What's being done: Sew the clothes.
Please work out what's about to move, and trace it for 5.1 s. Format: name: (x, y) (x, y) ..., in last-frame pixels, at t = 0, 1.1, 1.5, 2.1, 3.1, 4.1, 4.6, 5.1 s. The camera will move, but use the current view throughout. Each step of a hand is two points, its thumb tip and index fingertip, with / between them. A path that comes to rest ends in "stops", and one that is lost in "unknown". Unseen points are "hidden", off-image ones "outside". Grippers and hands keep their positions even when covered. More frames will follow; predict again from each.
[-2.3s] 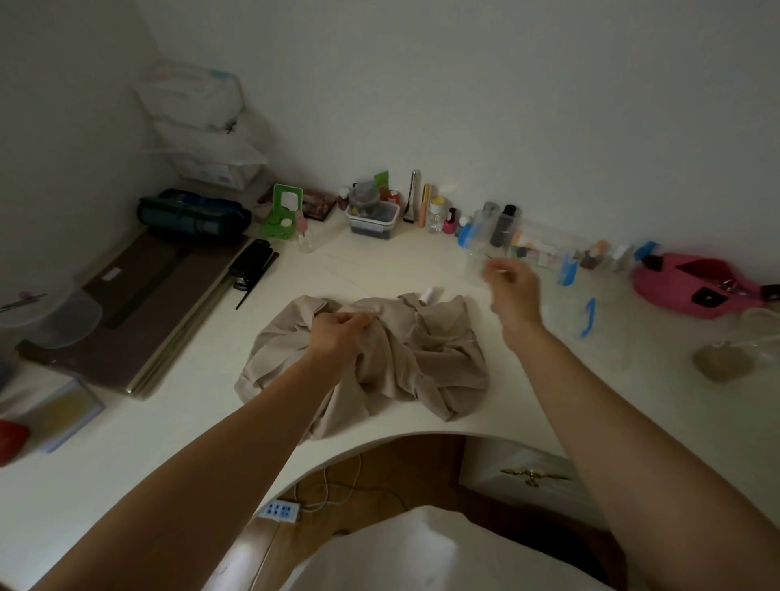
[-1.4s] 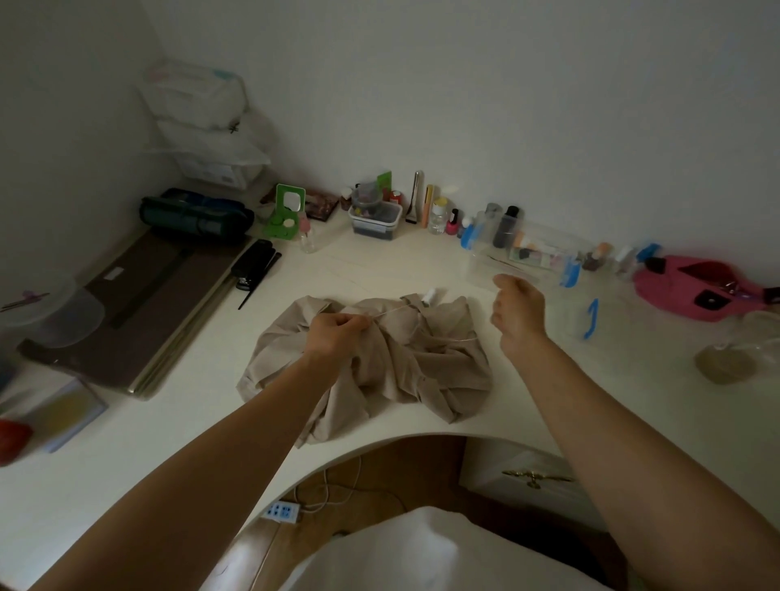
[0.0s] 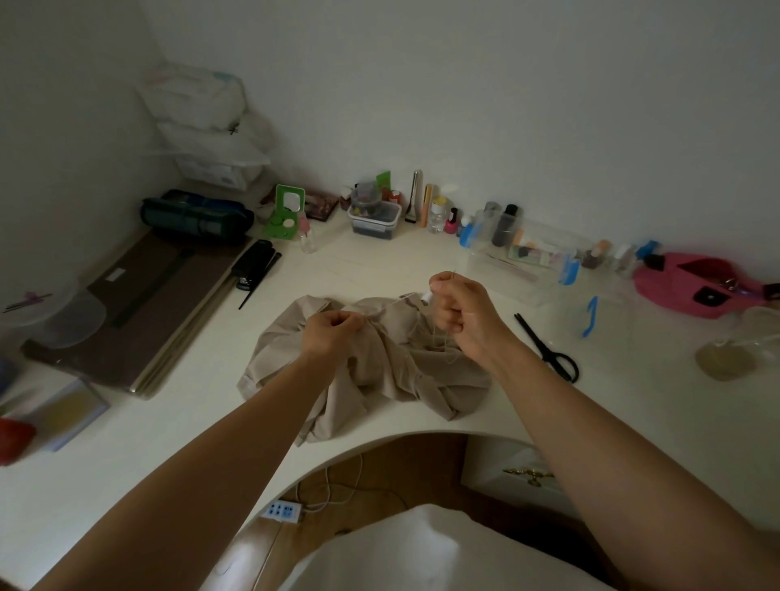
sewing needle with thread: (431, 281) (406, 320) (403, 315) (411, 311) (401, 315) stops
left hand: (361, 314)/(364, 319) (367, 311)/(370, 317) (367, 311)/(370, 316) (365, 313)/(367, 316) (373, 314)/(374, 319) (345, 321)/(358, 323) (370, 330)/(364, 330) (358, 314)/(362, 311)
right hand: (430, 288)/(434, 290) (400, 328)/(402, 332) (403, 318)/(402, 316) (406, 313)/(405, 325) (396, 319)/(400, 327) (399, 310)/(399, 317) stops

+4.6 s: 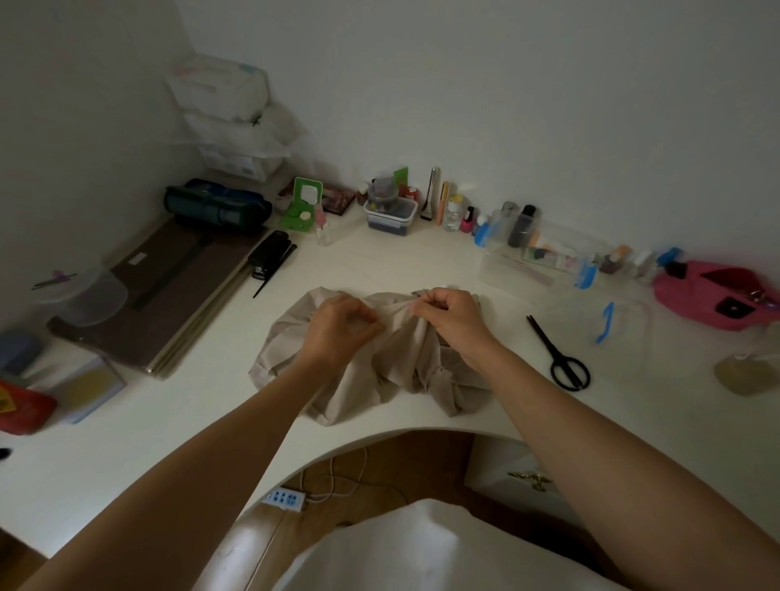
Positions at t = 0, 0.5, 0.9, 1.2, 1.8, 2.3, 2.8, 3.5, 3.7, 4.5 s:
left hand: (380, 323)/(374, 323) (369, 307)/(373, 304) (365, 305)/(382, 304) (397, 293)/(396, 300) (400, 300)/(399, 302) stops
right hand: (412, 304)/(411, 307) (411, 303)/(413, 307) (411, 303)/(414, 308) (414, 302)/(413, 304) (409, 303)/(405, 296) (408, 305)/(409, 304) (417, 302)/(414, 300) (420, 312)/(409, 304) (420, 312)/(407, 302) (418, 315)/(400, 295)

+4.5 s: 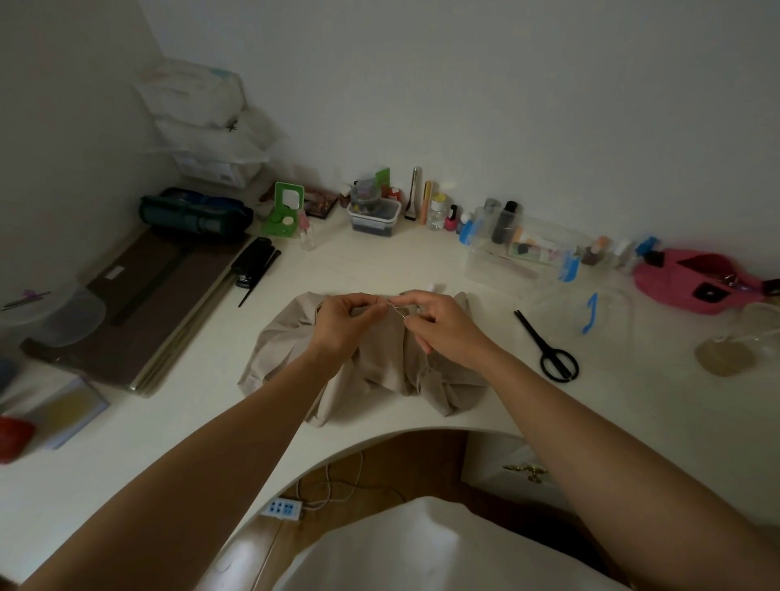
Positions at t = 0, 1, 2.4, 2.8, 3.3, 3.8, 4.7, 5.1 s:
left hand: (386, 304)/(390, 305) (380, 305)/(382, 309) (385, 314)/(384, 317) (387, 314)/(383, 316) (382, 313)/(381, 316) (382, 314)/(382, 321) (386, 320)/(389, 323) (389, 318)/(393, 323)
right hand: (408, 317)/(389, 298) (406, 312)/(391, 309) (411, 313)/(397, 312) (408, 310)/(394, 312) (401, 313)/(387, 310) (409, 314)/(393, 314) stops

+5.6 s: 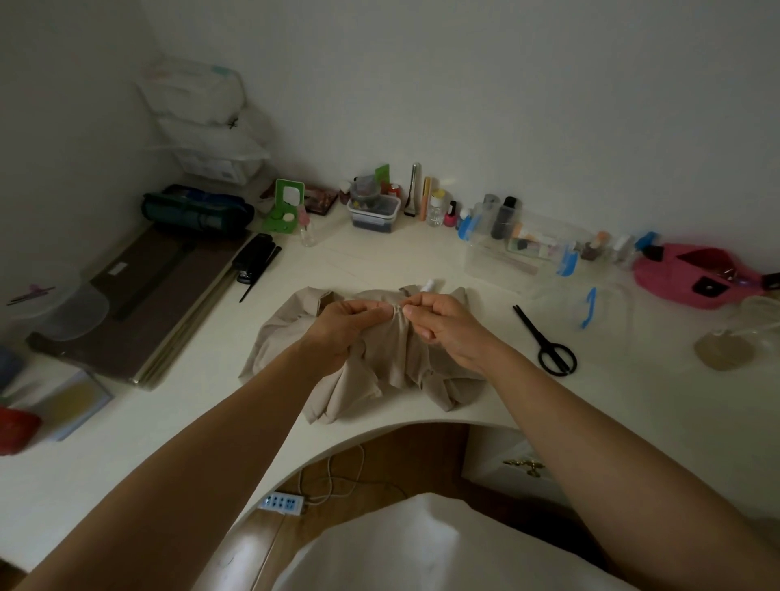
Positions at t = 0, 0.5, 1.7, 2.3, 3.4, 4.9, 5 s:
sewing needle with thread: (399, 307) (399, 302) (389, 293) (445, 270) (524, 276) (459, 275) (424, 284)
left hand: (390, 312)/(394, 314) (389, 302)/(396, 311) (395, 303)/(391, 310) (375, 299)/(375, 306) (360, 297)/(363, 302) stops
right hand: (405, 311)/(397, 310) (409, 304)/(395, 300) (388, 288)/(393, 290) (444, 272)/(442, 270) (524, 277)/(514, 279) (447, 281)/(439, 276) (422, 286)/(416, 281)

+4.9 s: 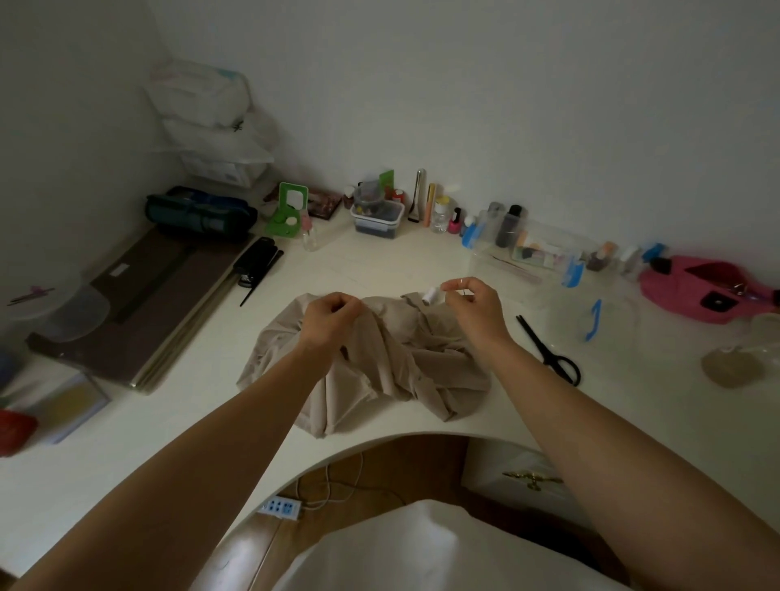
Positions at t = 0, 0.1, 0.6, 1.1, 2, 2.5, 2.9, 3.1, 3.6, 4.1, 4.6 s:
sewing needle with thread: (461, 285) (426, 295) (399, 311) (433, 272) (386, 310) (396, 312) stops
left hand: (359, 303)/(363, 310) (360, 302)/(363, 308) (359, 303)/(359, 309) (379, 296)/(383, 300) (374, 317)/(374, 320) (382, 309)/(380, 315) stops
right hand: (449, 291)/(441, 286) (423, 297)/(417, 291) (394, 315)/(396, 320) (428, 282)/(416, 274) (391, 312)/(390, 310) (402, 316)/(402, 317) (402, 325)/(401, 326) (402, 323)/(401, 325) (403, 324)/(403, 327) (401, 321)/(402, 323) (401, 317)/(402, 320)

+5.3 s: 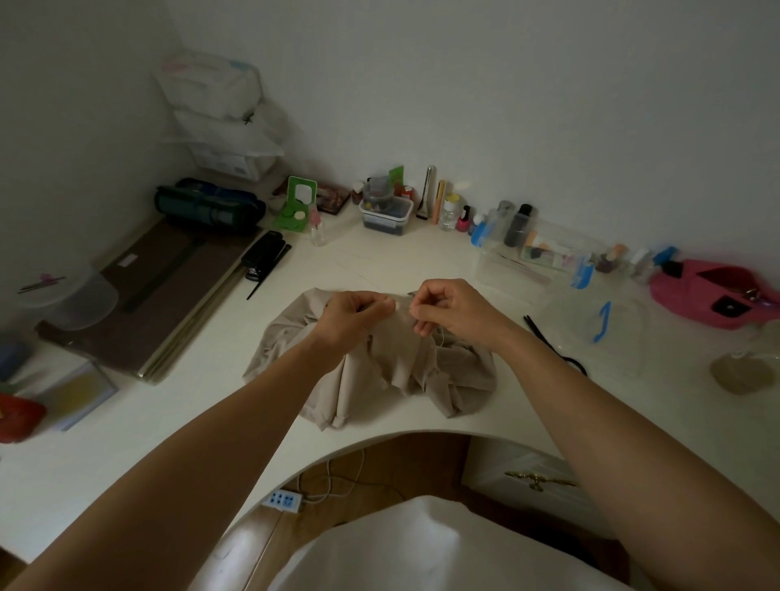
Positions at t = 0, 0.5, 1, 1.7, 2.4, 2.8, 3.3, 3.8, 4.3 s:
left hand: (392, 303)/(394, 314) (390, 306)/(398, 315) (394, 308)/(395, 316) (398, 310)/(397, 313) (393, 309)/(394, 314) (393, 315)/(403, 319) (393, 311)/(407, 321) (391, 301)/(402, 310) (395, 302)/(399, 308)
right hand: (413, 312)/(413, 314) (408, 317)/(405, 316) (410, 314)/(413, 316) (417, 319)/(418, 322) (411, 320)/(413, 319) (414, 322)/(409, 319) (413, 311)/(411, 312) (412, 301)/(410, 300) (395, 302)/(393, 294)

